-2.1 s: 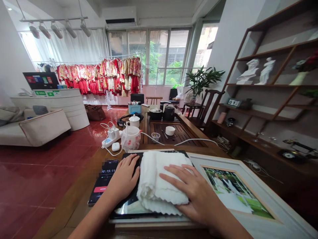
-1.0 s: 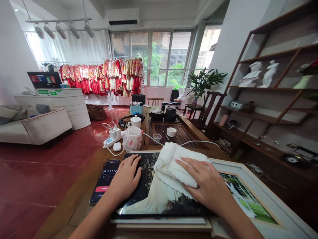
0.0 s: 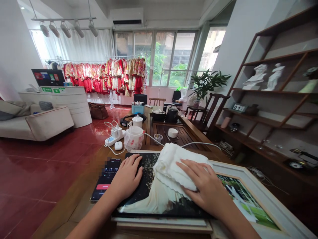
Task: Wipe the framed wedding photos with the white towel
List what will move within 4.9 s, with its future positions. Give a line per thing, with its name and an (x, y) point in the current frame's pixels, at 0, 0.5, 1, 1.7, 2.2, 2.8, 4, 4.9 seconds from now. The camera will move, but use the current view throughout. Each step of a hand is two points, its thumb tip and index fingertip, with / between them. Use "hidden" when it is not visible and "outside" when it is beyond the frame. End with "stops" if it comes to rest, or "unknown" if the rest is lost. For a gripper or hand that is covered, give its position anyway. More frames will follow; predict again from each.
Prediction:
white towel: (179, 170) (170, 179) (171, 178) (179, 170) (169, 180) (173, 174) (168, 180) (175, 175)
right hand: (186, 184)/(177, 165) (184, 194)/(169, 173) (186, 196)/(170, 175) (186, 185)/(177, 165) (185, 194)/(169, 173) (183, 191)/(172, 170) (182, 196)/(168, 174) (183, 188)/(173, 168)

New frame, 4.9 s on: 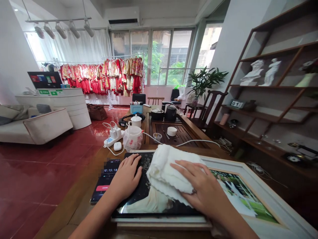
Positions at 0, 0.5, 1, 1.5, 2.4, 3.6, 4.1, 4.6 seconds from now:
white towel: (173, 173) (166, 179) (177, 168) (165, 183) (166, 182) (166, 177) stops
left hand: (141, 167)/(143, 158) (140, 167)/(142, 158) (140, 167)/(142, 158) (140, 167)/(142, 157) (141, 166)/(143, 157) (109, 160)/(111, 156) (108, 170)/(109, 159) (106, 170)/(109, 159)
right hand: (182, 186)/(171, 166) (182, 195)/(166, 173) (183, 180)/(176, 161) (182, 198)/(164, 177) (185, 199)/(165, 176) (180, 194)/(169, 168) stops

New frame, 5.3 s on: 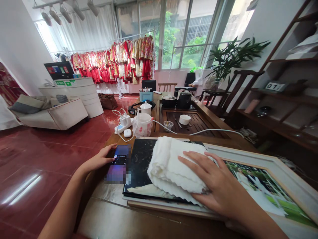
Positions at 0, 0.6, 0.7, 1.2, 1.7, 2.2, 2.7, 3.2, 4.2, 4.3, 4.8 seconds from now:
white towel: (176, 169) (177, 169) (176, 169) (176, 169) (177, 169) (180, 170) (183, 174) (186, 171) (185, 174) (188, 170) (187, 173)
left hand: (115, 159)/(118, 145) (116, 152)/(118, 144) (116, 152)/(118, 144) (116, 171)/(118, 145) (117, 169)/(119, 146) (126, 142)/(130, 140) (154, 149)/(162, 143) (154, 159)/(161, 153) (154, 159)/(160, 152) (154, 159)/(160, 152) (145, 150)/(149, 145)
right hand: (194, 184)/(181, 160) (194, 184)/(181, 159) (194, 184)/(181, 160) (194, 184)/(181, 159) (194, 184)/(181, 160) (196, 188)/(181, 163) (201, 191)/(182, 166) (209, 188)/(185, 164) (218, 192)/(186, 168) (219, 188)/(188, 166) (224, 196)/(188, 170)

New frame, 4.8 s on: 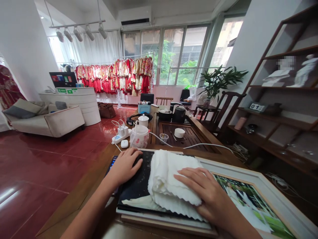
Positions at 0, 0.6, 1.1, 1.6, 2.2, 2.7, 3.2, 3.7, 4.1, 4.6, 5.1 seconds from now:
white towel: (175, 182) (175, 183) (173, 177) (161, 178) (154, 174) (161, 169) (166, 171) (177, 168) (182, 167) (174, 171) (172, 177)
left hand: (140, 160)/(144, 156) (110, 162)/(117, 153) (144, 169)/(148, 160) (140, 169)/(144, 160) (137, 167)/(140, 161) (144, 167)/(149, 157) (147, 168)/(151, 158) (152, 168)/(154, 156) (153, 168)/(155, 156) (149, 169)/(153, 157) (149, 169)/(154, 158)
right hand: (204, 202)/(175, 178) (202, 202)/(175, 177) (185, 188)/(173, 170) (168, 194)/(160, 173) (149, 191)/(145, 159) (154, 186)/(147, 160) (162, 190)/(149, 168) (171, 184)/(161, 165) (173, 183)/(164, 164) (169, 189)/(158, 170) (170, 195)/(158, 176)

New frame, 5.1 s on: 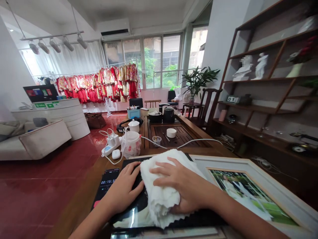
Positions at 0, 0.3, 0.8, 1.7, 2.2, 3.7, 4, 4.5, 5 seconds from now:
white towel: (170, 186) (171, 175) (169, 177) (172, 173) (169, 176) (173, 171) (165, 184) (169, 178) (172, 174)
right hand: (172, 211)/(154, 189) (165, 192)/(154, 174) (166, 196)/(153, 176) (165, 191)/(155, 173) (166, 194)/(154, 176) (166, 189)/(156, 173) (165, 206)/(150, 187) (167, 199)/(153, 180) (167, 191)/(156, 173)

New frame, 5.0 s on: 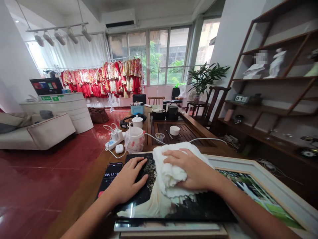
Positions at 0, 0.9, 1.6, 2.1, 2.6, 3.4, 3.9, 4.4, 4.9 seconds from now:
white towel: (180, 169) (181, 170) (182, 169) (181, 171) (175, 183) (175, 178) (178, 172) (182, 168) (174, 178)
right hand: (175, 185)/(164, 168) (174, 187)/(163, 169) (176, 187)/(164, 170) (175, 189)/(164, 171) (176, 203)/(160, 182) (176, 195)/(158, 175) (177, 192)/(161, 172) (177, 184)/(164, 165) (174, 197)/(157, 178)

